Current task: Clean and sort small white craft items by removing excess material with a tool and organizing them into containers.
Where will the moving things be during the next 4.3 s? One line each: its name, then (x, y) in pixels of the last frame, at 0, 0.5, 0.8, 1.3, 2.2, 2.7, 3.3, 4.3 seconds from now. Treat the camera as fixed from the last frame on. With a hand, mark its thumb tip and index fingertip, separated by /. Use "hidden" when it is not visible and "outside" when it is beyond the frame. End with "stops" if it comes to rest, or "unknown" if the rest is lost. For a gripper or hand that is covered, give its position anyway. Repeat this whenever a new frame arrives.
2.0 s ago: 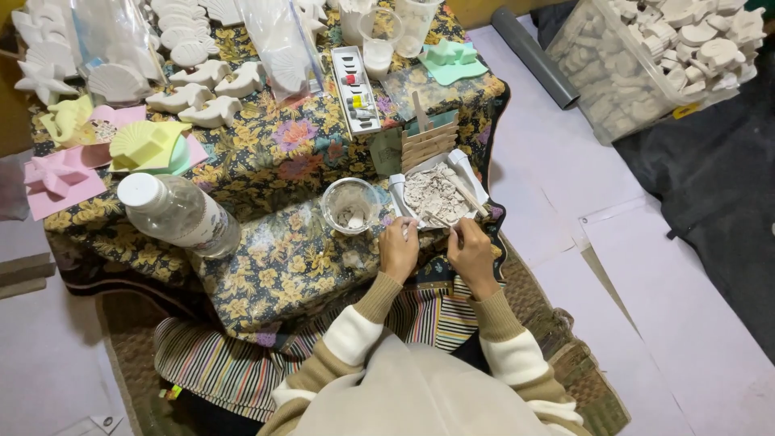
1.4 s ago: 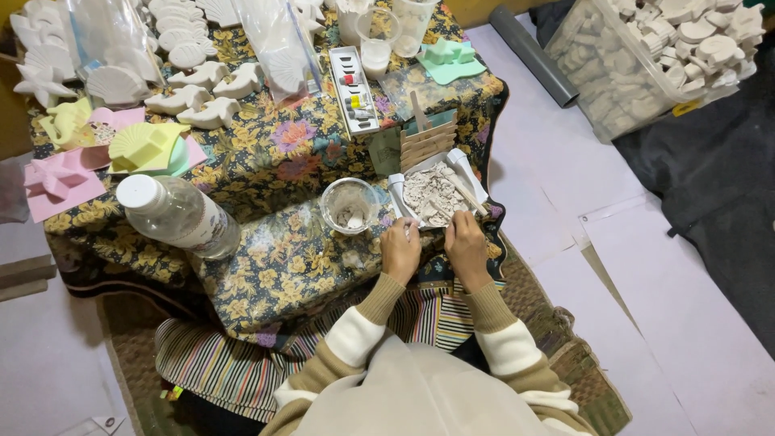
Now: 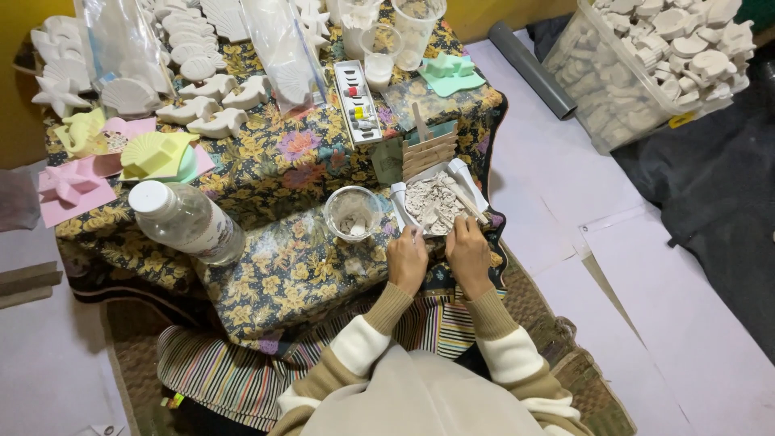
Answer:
clear plastic cup with plaster residue: (352, 214) (352, 214) (352, 214) (352, 214) (352, 214) (360, 223) (374, 237) (381, 238)
left hand: (424, 236)/(422, 235) (415, 229)/(417, 224) (441, 227)/(441, 223) (429, 215)/(447, 211) (414, 260)/(415, 252) (374, 234)/(341, 206) (364, 234)/(350, 229) (394, 252)/(360, 232)
right hand: (455, 231)/(456, 230) (451, 217)/(456, 204) (447, 246)/(455, 235) (471, 236)/(469, 234) (470, 231)/(468, 230) (471, 225)/(473, 221) (399, 261)/(412, 219) (364, 270)/(378, 233)

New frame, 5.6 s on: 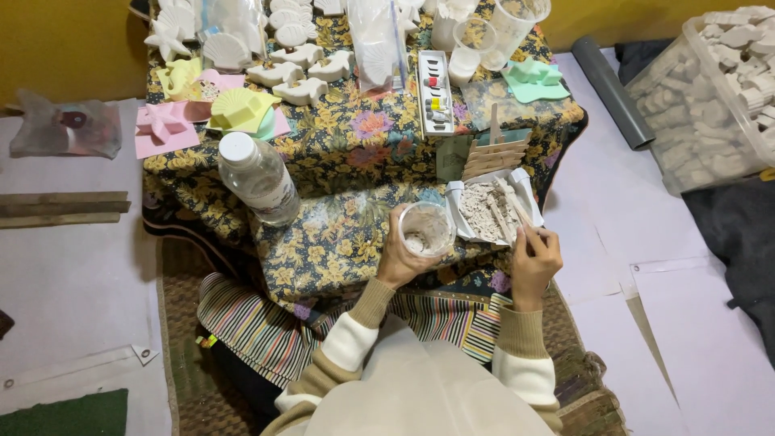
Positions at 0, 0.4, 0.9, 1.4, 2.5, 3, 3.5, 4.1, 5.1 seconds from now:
clear plastic cup with plaster residue: (424, 230) (431, 231) (436, 231) (437, 233) (434, 238) (435, 250) (439, 250) (444, 253) (446, 239)
small clear plastic spoon: (516, 207) (486, 230) (447, 234) (450, 238) (443, 243) (437, 251) (443, 251) (442, 256) (460, 249)
left hand: (451, 253)/(412, 205) (451, 251)/(420, 215) (454, 246)/(427, 213) (453, 253)/(430, 214) (452, 258)/(437, 222) (450, 260)/(442, 230) (449, 259)/(438, 229) (448, 256)/(440, 232) (440, 244)/(433, 217)
right hand: (522, 229)/(525, 225) (527, 246)/(527, 240) (476, 236)/(471, 236) (479, 242)/(466, 248) (463, 250)/(450, 257) (454, 255)/(440, 260) (464, 256)/(449, 259) (457, 266)/(451, 269) (487, 267)/(481, 269)

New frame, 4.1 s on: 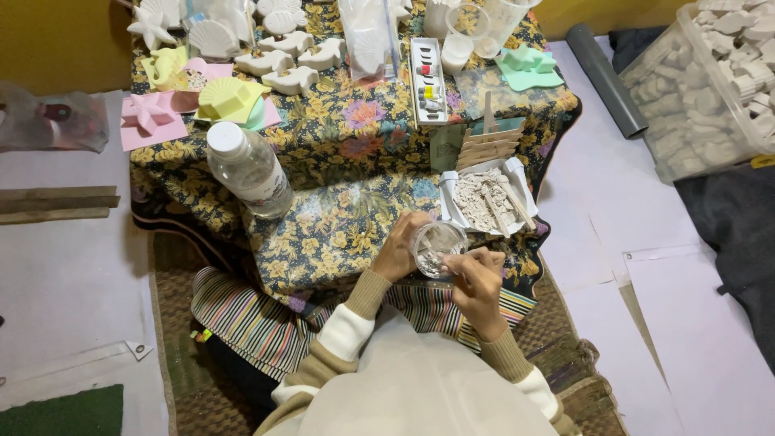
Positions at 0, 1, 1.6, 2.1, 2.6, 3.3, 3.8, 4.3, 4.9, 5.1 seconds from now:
clear plastic cup with plaster residue: (438, 248) (440, 234) (464, 191) (503, 180) (501, 183) (501, 179) (498, 171) (499, 173) (495, 173) (493, 176)
small clear plastic spoon: (436, 252) (454, 245) (541, 213) (539, 221) (529, 217) (529, 214) (525, 211) stops
left hand: (442, 252)/(434, 228) (433, 239)/(427, 212) (443, 218)/(447, 173) (499, 166)/(504, 164) (516, 203)/(508, 162) (523, 185)/(509, 162) (519, 181)/(507, 158) (518, 189)/(513, 157) (518, 185)/(511, 131) (509, 191)/(507, 155)
right hand: (450, 263)/(444, 265) (480, 263)/(475, 266) (577, 248)/(574, 248) (574, 234)/(572, 236) (552, 228)/(555, 224) (538, 220)/(539, 220) (547, 224)/(549, 222) (552, 225)/(554, 223) (544, 226)/(548, 225) (543, 227)/(549, 225)

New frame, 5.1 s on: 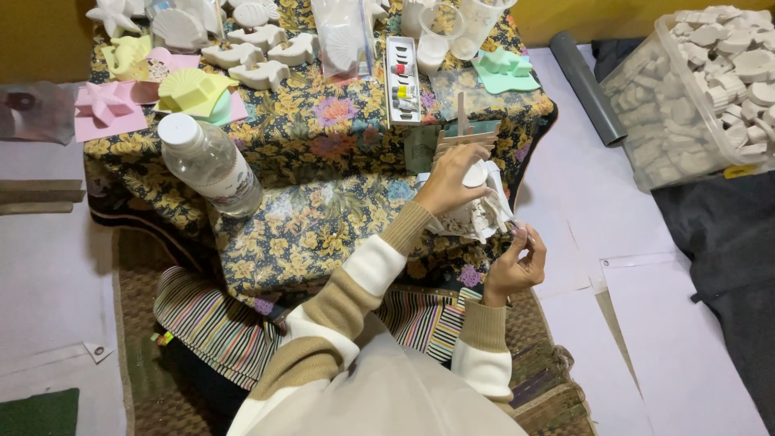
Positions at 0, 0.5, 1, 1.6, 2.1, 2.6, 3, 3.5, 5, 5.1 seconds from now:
clear plastic cup with plaster residue: (476, 177) (439, 168) (386, 219) (320, 243) (287, 238) (258, 223) (262, 229) (277, 238) (293, 242) (296, 242)
small clear plastic spoon: (503, 214) (503, 215) (484, 195) (315, 253) (281, 254) (304, 199) (273, 237) (271, 238) (284, 239) (290, 237)
left hand: (491, 192)/(490, 156) (412, 149)/(401, 154) (370, 242)/(384, 220) (334, 239)/(300, 214) (296, 232)/(259, 220) (281, 225)/(235, 211) (281, 223)/(238, 213) (286, 231)/(253, 218) (296, 236)/(268, 226) (294, 237)/(267, 226)
right hand: (524, 228)/(529, 226) (523, 229)/(528, 230) (517, 227)/(514, 229) (346, 267)/(345, 278) (310, 262)/(293, 263) (311, 214)/(298, 199) (284, 248)/(281, 238) (294, 237)/(276, 240) (302, 240)/(291, 242) (307, 238)/(297, 237)

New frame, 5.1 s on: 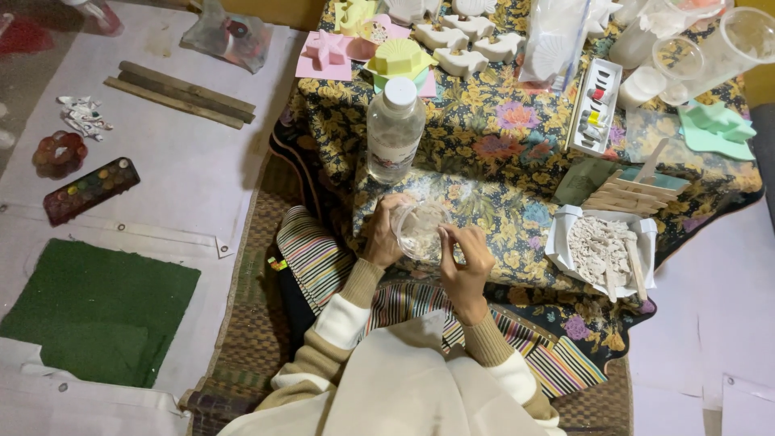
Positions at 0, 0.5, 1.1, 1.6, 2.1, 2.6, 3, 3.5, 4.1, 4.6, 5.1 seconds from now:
right hand: (444, 231)/(438, 226) (431, 238)/(425, 235) (436, 233)/(428, 230) (440, 234)/(430, 231) (442, 232)/(434, 227) (451, 235)/(443, 228) (439, 234)/(430, 230) (456, 239)/(445, 233) (452, 240)/(439, 238) stops

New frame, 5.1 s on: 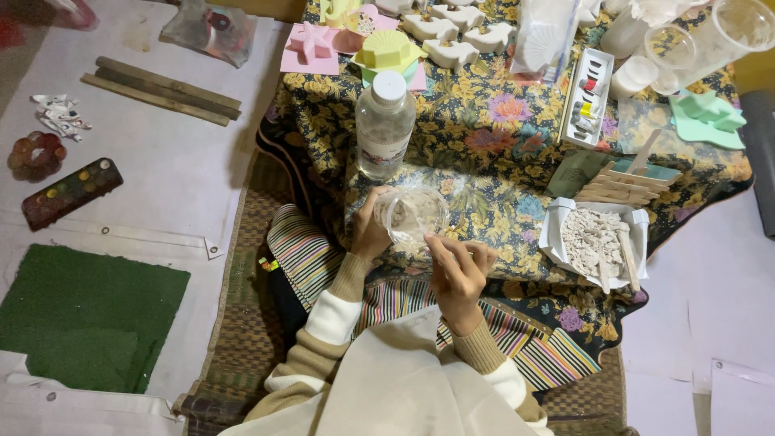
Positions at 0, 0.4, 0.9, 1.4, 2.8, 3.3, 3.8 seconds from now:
small clear plastic spoon: (418, 224) (420, 223) (406, 224) (413, 219) (407, 237) (416, 225) (422, 234)
left hand: (411, 217)/(396, 195) (412, 211)/(397, 191) (405, 212)/(394, 193) (406, 213)/(390, 190) (409, 216)/(402, 195) (417, 231)/(396, 196) (389, 189)/(409, 193)
right hand: (438, 243)/(426, 239) (438, 241)/(428, 237) (421, 238)/(411, 231) (427, 234)/(419, 227) (430, 255)/(413, 246) (432, 243)/(422, 236) (429, 249)/(424, 241)

